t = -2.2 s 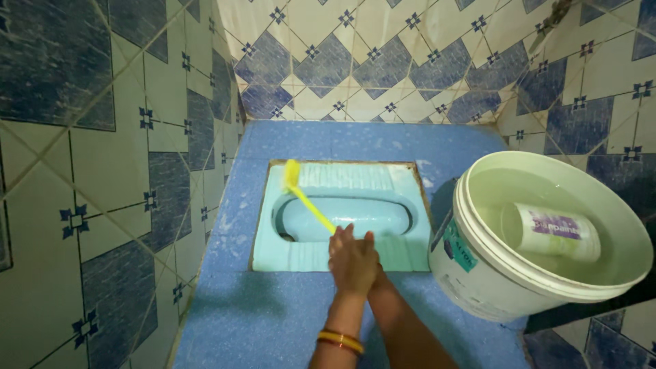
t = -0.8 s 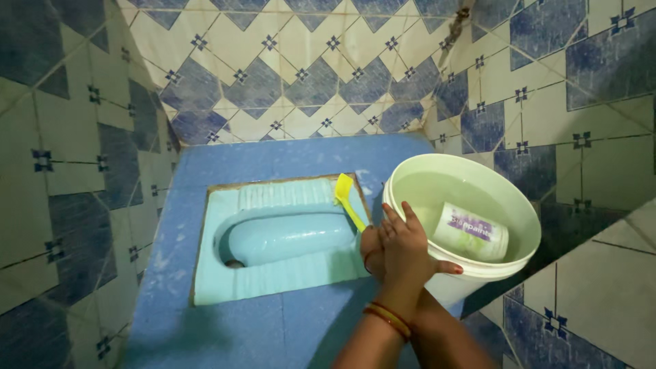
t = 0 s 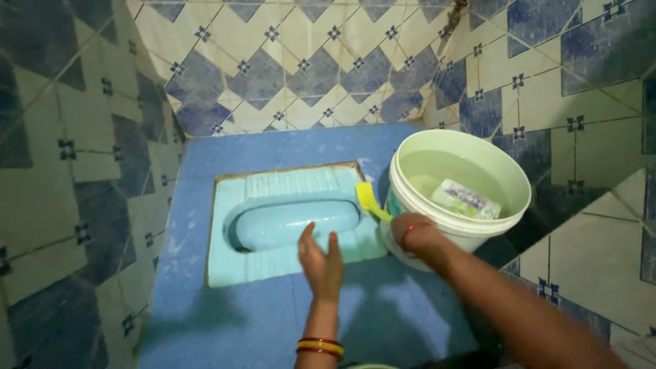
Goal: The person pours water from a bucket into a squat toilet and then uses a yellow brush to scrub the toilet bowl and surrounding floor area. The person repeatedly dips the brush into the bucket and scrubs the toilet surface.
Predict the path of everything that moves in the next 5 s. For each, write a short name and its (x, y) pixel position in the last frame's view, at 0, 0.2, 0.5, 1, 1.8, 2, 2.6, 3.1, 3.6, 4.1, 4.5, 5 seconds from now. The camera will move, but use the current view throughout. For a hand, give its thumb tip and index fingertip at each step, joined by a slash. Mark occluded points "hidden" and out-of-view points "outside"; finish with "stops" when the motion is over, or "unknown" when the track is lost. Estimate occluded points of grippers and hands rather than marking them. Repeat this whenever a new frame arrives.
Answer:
yellow toilet brush: (381, 213) (382, 223) (375, 210) (314, 257) (382, 259) (373, 216) (314, 201) (291, 205) (281, 209) (260, 211) (314, 204) (253, 212)
left hand: (338, 234)/(314, 222) (328, 248)/(305, 237) (338, 253)/(321, 244) (298, 250)/(291, 246) (314, 250)/(305, 242) (315, 248)/(308, 240) (271, 246)/(264, 239) (284, 244)/(275, 237) (290, 246)/(280, 237) (292, 245)/(282, 236) (269, 243)/(259, 236) (215, 247)/(201, 236)
right hand: (408, 241)/(407, 240) (413, 236)/(413, 234) (400, 231)/(402, 229) (356, 287)/(353, 276) (408, 297)/(409, 294) (395, 255)/(392, 250) (324, 230)/(326, 225) (312, 236)/(314, 228) (302, 243)/(307, 236) (288, 252)/(292, 243) (306, 235)/(313, 229) (275, 226)/(278, 221)

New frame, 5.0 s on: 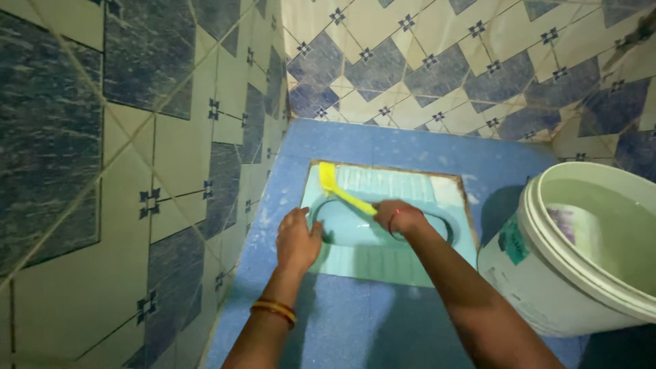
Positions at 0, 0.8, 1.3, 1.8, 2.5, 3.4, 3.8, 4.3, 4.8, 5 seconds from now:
yellow toilet brush: (352, 199) (340, 220) (340, 186) (356, 202) (391, 189) (409, 208) (462, 223) (453, 213) (441, 209) (425, 204)
left hand: (319, 225)/(307, 211) (307, 227)/(296, 215) (311, 232)/(301, 221) (364, 227)/(350, 220) (390, 247)/(372, 231) (401, 244)/(383, 229) stops
right hand: (371, 218)/(373, 214) (368, 244)/(365, 227) (361, 211)/(364, 204) (376, 251)/(382, 241) (411, 212)/(416, 214) (416, 253)/(423, 244) (455, 258)/(461, 256) (452, 251)/(464, 241) (442, 246)/(449, 239) (422, 244)/(432, 233)

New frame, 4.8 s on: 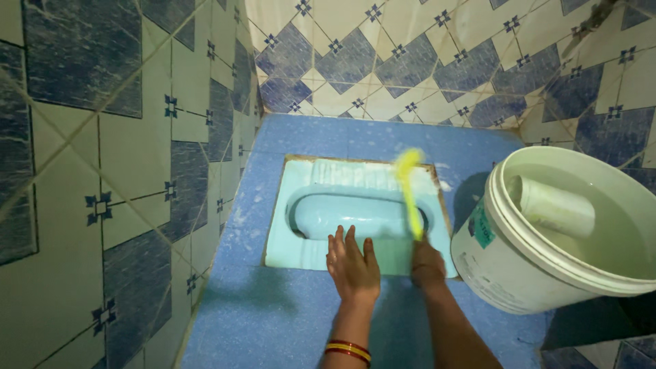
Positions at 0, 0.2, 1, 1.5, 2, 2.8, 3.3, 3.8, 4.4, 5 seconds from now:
yellow toilet brush: (410, 203) (395, 199) (320, 207) (321, 253) (390, 234) (389, 248) (383, 208) (419, 279) (391, 249) (332, 257)
left hand: (368, 240)/(352, 227) (369, 241)/(352, 228) (301, 227)/(289, 215) (278, 250)/(271, 243) (315, 253)/(305, 240) (422, 246)/(408, 243) (401, 208)/(394, 222) (413, 283)/(424, 273) (358, 253)/(353, 243) (298, 270)/(296, 256)
right hand: (412, 239)/(418, 232) (393, 238)/(403, 227) (341, 240)/(347, 230) (366, 262)/(361, 245) (422, 250)/(423, 236) (480, 196)/(495, 192) (515, 184)/(504, 196) (499, 186)/(503, 201) (491, 196)/(511, 211) (507, 205)/(504, 220)

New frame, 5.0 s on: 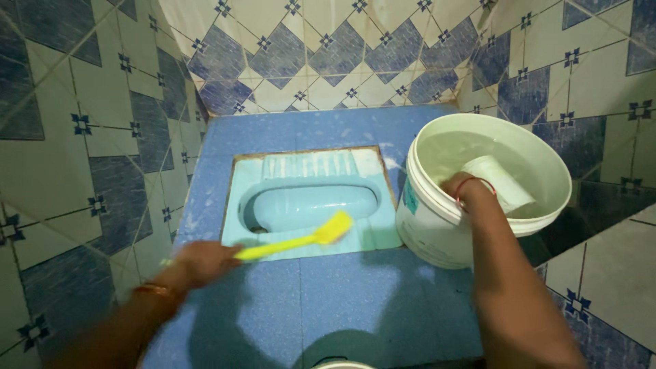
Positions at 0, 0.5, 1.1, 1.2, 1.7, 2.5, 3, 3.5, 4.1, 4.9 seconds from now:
yellow toilet brush: (275, 247) (293, 254) (336, 222) (350, 219) (372, 204) (289, 182) (322, 193) (343, 201) (280, 199) (250, 197)
left hand: (241, 264)/(241, 252) (258, 272)/(257, 260) (335, 232)/(324, 236) (340, 234)/(327, 235) (365, 232)/(358, 233) (289, 202)/(288, 203) (311, 215)/(309, 215) (325, 227)/(321, 227) (270, 224)/(265, 226) (255, 220)/(250, 220)
right hand: (439, 175)/(441, 189) (425, 139)/(420, 155) (420, 152)/(425, 169) (419, 153)/(425, 170) (413, 159)/(424, 171) (409, 161)/(424, 170) (405, 158)/(424, 136) (414, 155)/(425, 136) stops

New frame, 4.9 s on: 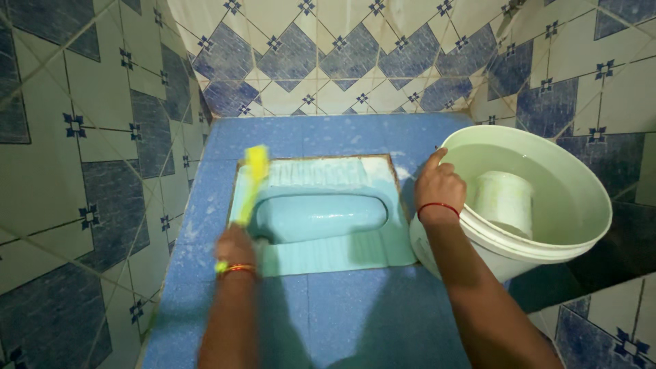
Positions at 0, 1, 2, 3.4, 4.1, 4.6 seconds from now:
yellow toilet brush: (246, 208) (300, 205) (238, 211) (332, 206) (310, 196) (397, 197)
left hand: (251, 233)/(245, 233) (289, 228)/(281, 235) (245, 238)/(237, 245) (332, 241)/(316, 231) (334, 244)/(318, 229) (351, 246)/(336, 236)
right hand: (434, 169)/(446, 149) (430, 170)/(441, 152) (428, 171)/(440, 147) (341, 248)/(354, 237) (343, 240)/(344, 225) (411, 220)/(411, 219)

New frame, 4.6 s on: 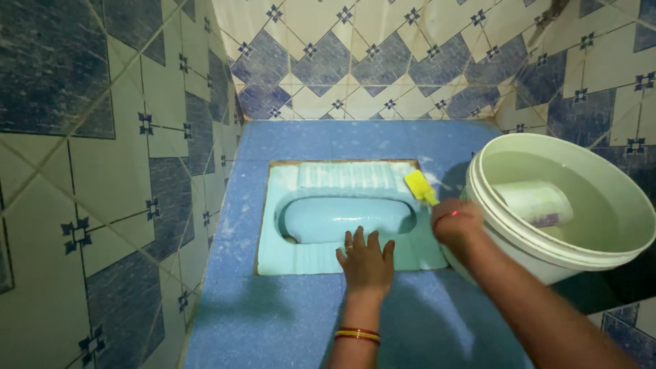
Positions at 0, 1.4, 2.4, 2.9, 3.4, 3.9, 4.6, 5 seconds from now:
yellow toilet brush: (430, 199) (287, 215) (368, 197) (411, 192) (387, 197) (309, 193) (437, 216) (341, 256)
left hand: (390, 243)/(374, 233) (269, 240)/(271, 231) (321, 232)/(313, 224) (300, 243)/(313, 234) (300, 246)/(313, 238) (301, 245)/(315, 236) (315, 249)/(322, 247) (306, 252)/(305, 249)
right hand: (444, 222)/(443, 221) (315, 245)/(313, 236) (375, 225)/(380, 226) (405, 219)/(410, 220) (397, 227)/(401, 223) (345, 223)/(342, 210) (467, 254)/(464, 248) (379, 296)/(378, 293)

